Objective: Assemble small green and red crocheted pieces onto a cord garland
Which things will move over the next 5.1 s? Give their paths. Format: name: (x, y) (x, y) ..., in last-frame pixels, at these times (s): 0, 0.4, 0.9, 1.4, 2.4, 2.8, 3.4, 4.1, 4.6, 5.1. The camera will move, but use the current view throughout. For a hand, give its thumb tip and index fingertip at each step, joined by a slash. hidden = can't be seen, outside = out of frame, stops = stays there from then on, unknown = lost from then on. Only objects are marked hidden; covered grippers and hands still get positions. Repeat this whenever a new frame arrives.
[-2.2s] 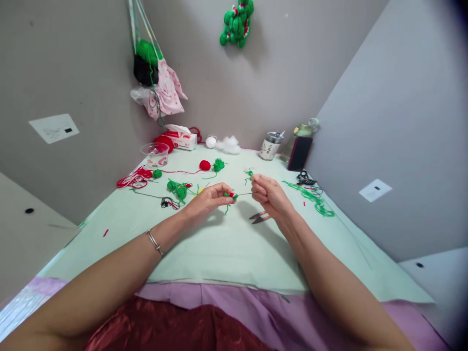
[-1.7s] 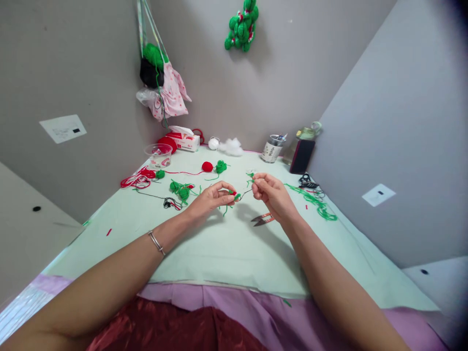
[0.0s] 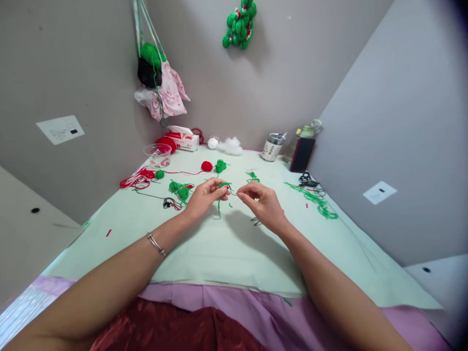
small green and red crocheted piece: (225, 186) (227, 189) (228, 191) (228, 191) (232, 193) (230, 194) (228, 200) (225, 189) stops
needle with dark thread: (235, 192) (235, 192) (235, 194) (234, 196) (236, 196) (233, 195) (243, 197) (238, 190) (236, 192) (235, 193)
left hand: (230, 188)/(228, 186) (232, 190)/(227, 190) (232, 194)/(227, 194) (232, 194)/(227, 194) (234, 194)/(231, 192) (232, 196)/(229, 191) (233, 201)/(228, 198) (227, 189)/(224, 186) stops
right hand: (239, 194)/(238, 198) (239, 194)/(238, 199) (239, 197)/(238, 201) (236, 196)/(236, 201) (235, 193)/(234, 197) (235, 196)/(235, 193) (247, 183)/(249, 187) (241, 189)/(240, 193) (240, 195)/(238, 199) (240, 196)/(239, 202)

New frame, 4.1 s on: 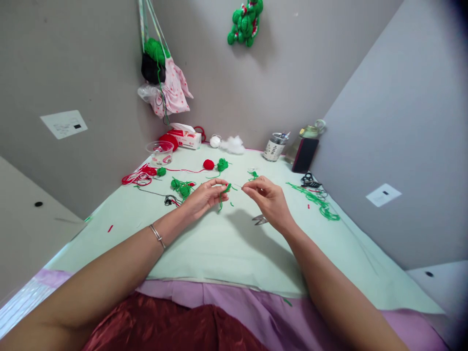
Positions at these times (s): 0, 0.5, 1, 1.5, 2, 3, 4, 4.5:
small green and red crocheted piece: (227, 188) (229, 188) (229, 189) (233, 191) (234, 193) (233, 195) (234, 206) (233, 203)
needle with dark thread: (241, 189) (238, 191) (238, 192) (238, 195) (238, 195) (235, 193) (259, 190) (260, 188)
left hand: (229, 188)/(226, 185) (230, 187)/(227, 186) (230, 187)/(227, 185) (234, 190)/(230, 189) (236, 192)/(232, 190) (234, 195)/(231, 194) (239, 205)/(235, 204) (235, 201)/(232, 199)
right hand: (244, 189)/(243, 192) (243, 194)/(240, 198) (242, 195)/(241, 201) (240, 194)/(237, 197) (237, 194)/(238, 197) (236, 197)/(232, 194) (267, 173)/(267, 177) (270, 172)/(270, 175)

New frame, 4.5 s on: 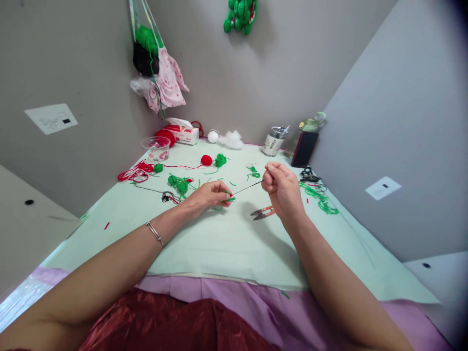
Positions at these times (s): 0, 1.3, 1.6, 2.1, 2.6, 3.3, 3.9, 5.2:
small green and red crocheted piece: (230, 198) (229, 193) (230, 191) (233, 193) (234, 192) (233, 195) (234, 195) (227, 181)
needle with dark thread: (257, 182) (232, 194) (239, 186) (243, 184) (238, 190) (256, 187) (258, 185) (241, 178)
left hand: (233, 196)/(229, 195) (232, 195)/(230, 192) (230, 191)/(230, 190) (234, 195)/(232, 193) (236, 193)/(231, 189) (239, 198)/(232, 192) (239, 198)/(232, 193) (232, 182)/(227, 183)
right hand: (268, 166)/(268, 169) (237, 196)/(235, 199) (244, 181)/(242, 188) (245, 180)/(245, 183) (241, 184)/(240, 186) (262, 166)/(267, 175) (266, 164)/(270, 175) (245, 180)/(245, 183)

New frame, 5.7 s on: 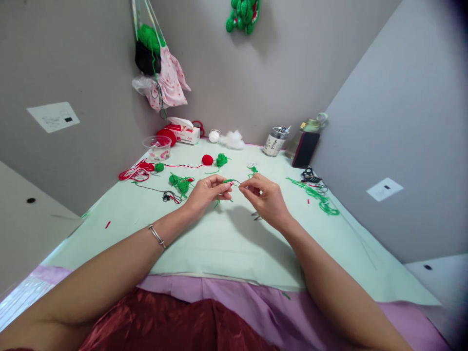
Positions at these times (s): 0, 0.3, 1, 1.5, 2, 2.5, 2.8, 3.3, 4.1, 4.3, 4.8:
needle with dark thread: (238, 184) (238, 186) (237, 187) (237, 188) (237, 191) (237, 190) (237, 189) (239, 190) (233, 190) (236, 190) (246, 191)
right hand: (243, 189)/(240, 193) (244, 190)/(241, 195) (243, 190)/(239, 192) (243, 190)/(239, 193) (243, 192)/(238, 197) (242, 191)/(237, 195) (242, 192)/(239, 196) (242, 191)/(239, 193) (237, 192)/(233, 195) (239, 191)/(232, 195) (252, 180)/(252, 186)

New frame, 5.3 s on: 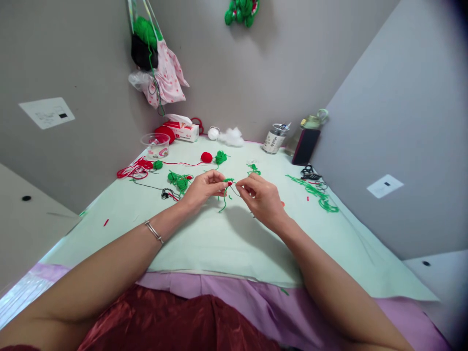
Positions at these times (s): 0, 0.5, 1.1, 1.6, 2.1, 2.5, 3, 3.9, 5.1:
left hand: (232, 184)/(224, 182) (233, 186)/(226, 183) (233, 190)/(230, 190) (229, 178)/(230, 181) (231, 181)/(229, 184) (234, 186)/(229, 188) (236, 188)/(229, 192) (231, 182)/(222, 185) (232, 186)/(229, 184)
right hand: (241, 187)/(237, 192) (241, 188)/(238, 194) (237, 190)/(235, 194) (237, 185)/(236, 187) (236, 185)/(233, 187) (237, 184)/(237, 181) (237, 185)/(235, 186) (242, 185)/(237, 190) (240, 186)/(239, 189)

